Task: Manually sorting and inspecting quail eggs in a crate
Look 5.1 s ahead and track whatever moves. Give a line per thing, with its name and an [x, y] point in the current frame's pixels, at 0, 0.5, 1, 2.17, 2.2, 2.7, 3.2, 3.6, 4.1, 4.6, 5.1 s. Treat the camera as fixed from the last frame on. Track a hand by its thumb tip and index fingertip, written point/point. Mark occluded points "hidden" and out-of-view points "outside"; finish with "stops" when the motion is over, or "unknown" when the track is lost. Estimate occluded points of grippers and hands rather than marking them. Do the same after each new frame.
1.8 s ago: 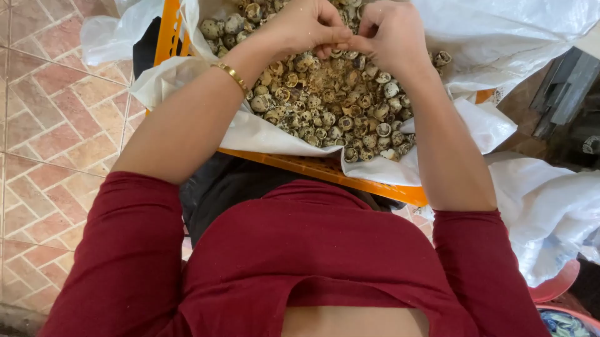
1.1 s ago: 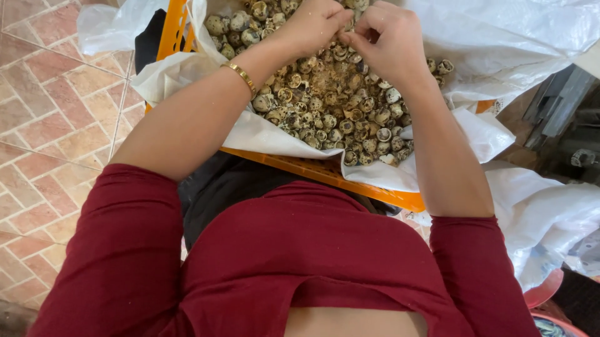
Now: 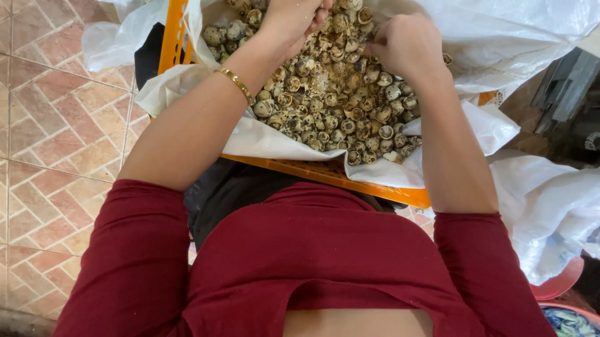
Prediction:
speckled quail eggshell: hidden hidden hidden hidden hidden hidden hidden hidden [369, 12] [368, 13] [388, 8]
left hand: outside [341, 4]/[347, 10] outside/[337, 24] [344, 4]/[329, 38] [344, 5]/[329, 37] [348, 35]/[342, 45] [330, 15]/[341, 14] [336, 8]/[342, 11] [332, 17]/[337, 18] outside/[341, 20] [333, 61]/[329, 45]
right hand: [362, 46]/[385, 61] [341, 67]/[352, 64] [375, 1]/[393, 19] [369, 39]/[372, 44] [367, 39]/[369, 42] [351, 29]/[350, 35] [393, 7]/[392, 20] [354, 45]/[366, 20] [362, 25]/[356, 3] [368, 5]/[356, 15] outside/[380, 11]

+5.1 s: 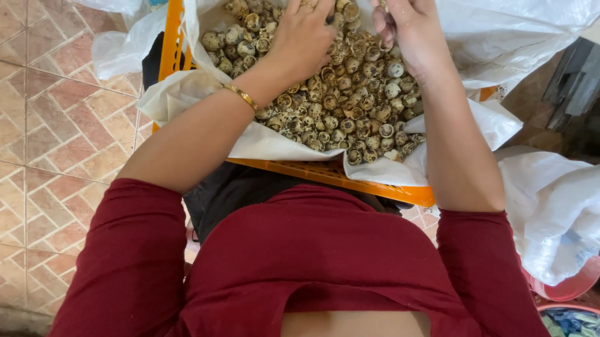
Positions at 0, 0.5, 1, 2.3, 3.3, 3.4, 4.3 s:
speckled quail eggshell: [383, 5] hidden hidden [363, 18] [363, 22] [358, 22] hidden
left hand: [332, 60]/[328, 44] [350, 18]/[346, 28] outside/[350, 44] outside/[364, 47] outside/[369, 48] outside/[368, 48] outside/[362, 60]
right hand: outside/[376, 7] outside/[376, 25] [344, 37]/[342, 10] [343, 29]/[347, 18] [356, 17]/[348, 23] [352, 28]/[347, 21] [350, 22]/[351, 37]

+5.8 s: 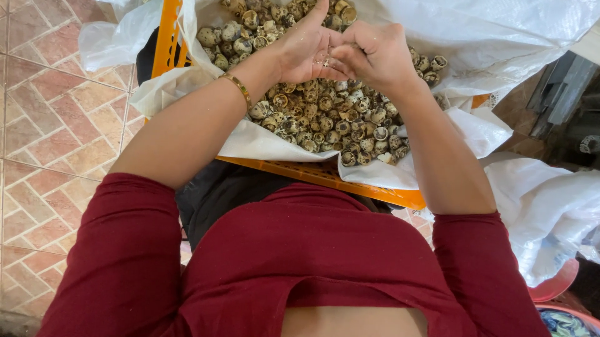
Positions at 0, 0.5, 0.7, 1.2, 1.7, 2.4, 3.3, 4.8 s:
bunch of crushed eggshell fragments: hidden [329, 54] [327, 53] [326, 58] [324, 57] [322, 56] [321, 57] [315, 56]
left hand: outside/[360, 62] outside/[358, 52] outside/[366, 36] outside/[359, 55] outside/[367, 42] outside/[362, 52] stops
right hand: [337, 53]/[339, 53] [348, 31]/[327, 5] [356, 42]/[323, 31] [345, 34]/[338, 41] [343, 42]/[329, 41] [334, 41]/[326, 44] [329, 42]/[328, 44] [326, 48]/[333, 49]

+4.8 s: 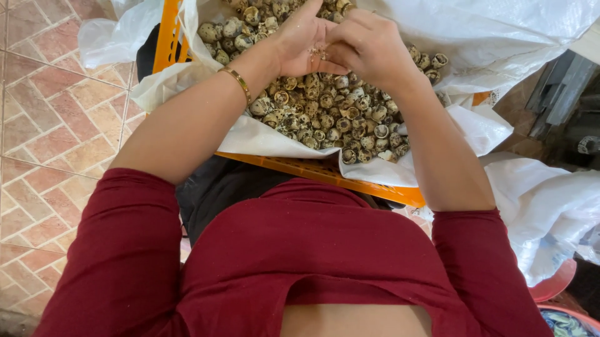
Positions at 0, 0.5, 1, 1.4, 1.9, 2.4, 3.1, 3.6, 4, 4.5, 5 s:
bunch of crushed eggshell fragments: [317, 52] [326, 56] [319, 55] [324, 54] [320, 21] hidden hidden hidden [331, 48] [330, 43] [329, 49]
left hand: outside/[360, 49] outside/[360, 51] outside/[357, 58] outside/[353, 44] [330, 0]/[340, 13] outside/[313, 17] outside/[324, 29] [327, 28]/[340, 38] [345, 5]/[357, 41] outside/[357, 39] outside/[355, 55]
right hand: [327, 45]/[335, 46] [350, 34]/[333, 38] [320, 50]/[336, 51] [333, 34]/[325, 32] [373, 0]/[369, 27] [361, 46]/[356, 48] [353, 23]/[346, 14] [377, 2]/[357, 15] [363, 7]/[347, 14] [343, 25]/[330, 12] [343, 44]/[349, 45]

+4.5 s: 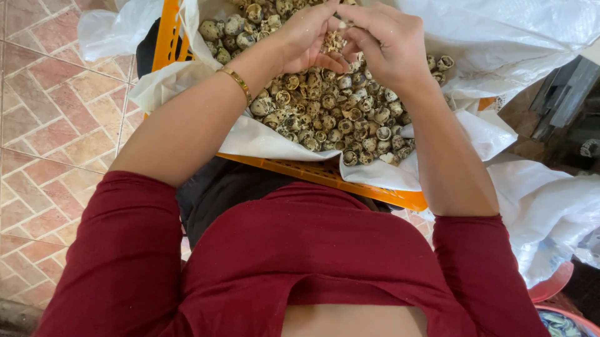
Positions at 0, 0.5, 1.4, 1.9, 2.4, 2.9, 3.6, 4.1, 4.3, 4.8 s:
bunch of crushed eggshell fragments: [334, 42] [333, 48] [332, 52] [334, 52] [333, 51] [330, 54] [328, 54] [329, 55] [329, 55] [325, 57]
left hand: outside/[362, 38] outside/[359, 55] outside/[368, 54] outside/[364, 42] outside/[367, 51] outside/[362, 62] stops
right hand: [348, 24]/[335, 11] [347, 45]/[353, 45] [339, 40]/[339, 45] [341, 29]/[328, 32] [352, 29]/[333, 38] [335, 47]/[351, 53] [339, 42]/[347, 46] [344, 53]/[372, 58] [343, 51]/[368, 60] [334, 47]/[338, 54]

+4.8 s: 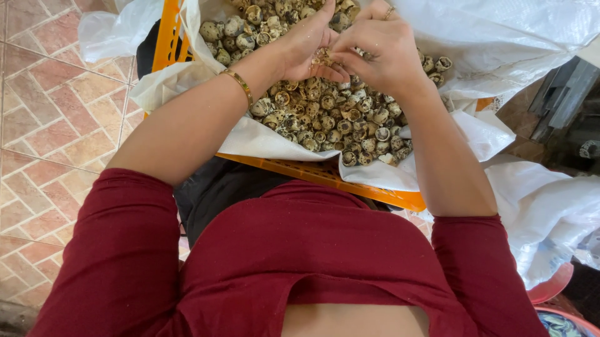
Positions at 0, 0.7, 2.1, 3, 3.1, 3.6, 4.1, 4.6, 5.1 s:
bunch of crushed eggshell fragments: [323, 59] [337, 40] [345, 16] [337, 13] [337, 10] [328, 36] [347, 34] [349, 37] [339, 33]
left hand: outside/[358, 64] [341, 51]/[351, 48] [351, 2]/[349, 24] outside/[339, 17] outside/[335, 19] [345, 2]/[361, 14] [358, 14]/[345, 57] [360, 19]/[336, 55] [338, 53]/[365, 27]
right hand: [333, 48]/[336, 56] [383, 2]/[365, 18] [373, 2]/[375, 33] [376, 12]/[371, 33] [375, 12]/[370, 33] [373, 14]/[375, 34] [372, 13]/[375, 34] [354, 15]/[359, 32] [355, 26]/[349, 23]

